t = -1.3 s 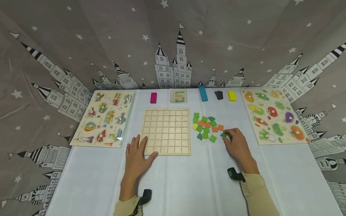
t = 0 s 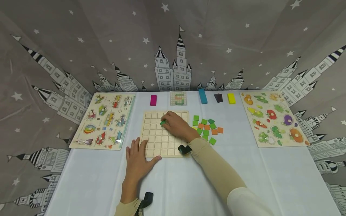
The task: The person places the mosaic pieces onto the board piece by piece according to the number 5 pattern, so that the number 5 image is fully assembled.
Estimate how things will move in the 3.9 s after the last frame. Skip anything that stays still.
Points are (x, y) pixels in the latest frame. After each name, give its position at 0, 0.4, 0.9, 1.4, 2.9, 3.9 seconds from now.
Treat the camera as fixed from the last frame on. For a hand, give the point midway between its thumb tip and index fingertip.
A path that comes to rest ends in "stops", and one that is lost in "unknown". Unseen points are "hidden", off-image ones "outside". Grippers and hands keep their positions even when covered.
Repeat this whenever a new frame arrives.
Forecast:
orange square tile: (220, 130) (220, 130) (220, 130) (220, 130) (221, 131) (166, 126)
right hand: (155, 123) (152, 120) (152, 121) (154, 121) (213, 131) (158, 125)

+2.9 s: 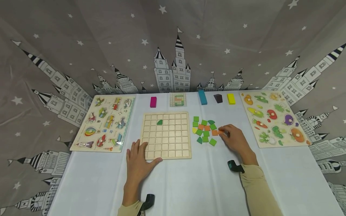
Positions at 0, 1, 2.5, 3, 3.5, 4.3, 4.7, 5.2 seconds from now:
orange square tile: (221, 132) (165, 127) (159, 128) stops
orange square tile: (215, 133) (215, 133) (215, 133) (215, 133) (214, 133) (216, 134) (213, 133) (179, 135)
right hand: (213, 132) (157, 127) (153, 129) (177, 130) (209, 133) (209, 135) (206, 133) (172, 134)

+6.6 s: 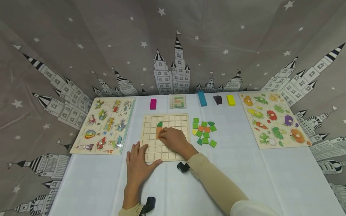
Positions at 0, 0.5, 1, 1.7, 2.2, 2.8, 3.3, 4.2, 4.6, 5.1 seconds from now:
orange square tile: (207, 130) (207, 130) (207, 129) (210, 133) (212, 134) (211, 136) (196, 134) (165, 135) stops
right hand: (153, 137) (161, 138) (198, 130) (205, 134) (206, 137) (204, 138) (189, 134) (157, 136) (158, 137) (170, 134)

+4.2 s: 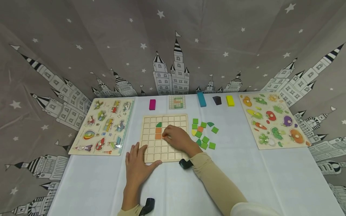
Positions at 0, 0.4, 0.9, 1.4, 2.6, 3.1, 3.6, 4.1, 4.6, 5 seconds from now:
orange square tile: (200, 129) (200, 129) (200, 129) (203, 131) (210, 133) (192, 134) (171, 136) stops
right hand: (156, 137) (157, 138) (169, 135) (197, 133) (202, 136) (184, 134) (161, 136) (163, 137) (173, 136) (201, 132)

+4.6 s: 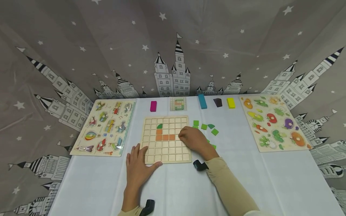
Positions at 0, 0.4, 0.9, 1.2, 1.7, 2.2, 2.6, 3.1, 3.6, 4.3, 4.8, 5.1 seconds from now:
light green square tile: (215, 132) (214, 132) (215, 132) (215, 132) (194, 130) (167, 127) stops
right hand: (173, 137) (202, 133) (208, 132) (208, 132) (186, 129) (159, 127) (158, 126) (158, 127) (164, 126) (197, 128) stops

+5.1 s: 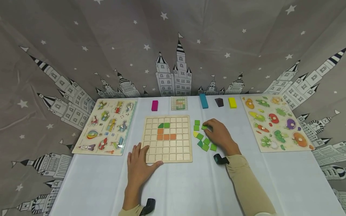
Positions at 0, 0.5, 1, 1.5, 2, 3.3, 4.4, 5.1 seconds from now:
light green square tile: (205, 128) (191, 124) (175, 125) stops
light green square tile: (197, 122) (197, 122) (197, 122) (197, 122) (197, 122) (197, 123) (192, 121) (179, 125)
right hand: (197, 127) (183, 124) (167, 125) (165, 125) (166, 126) (192, 122) (184, 121) (171, 125)

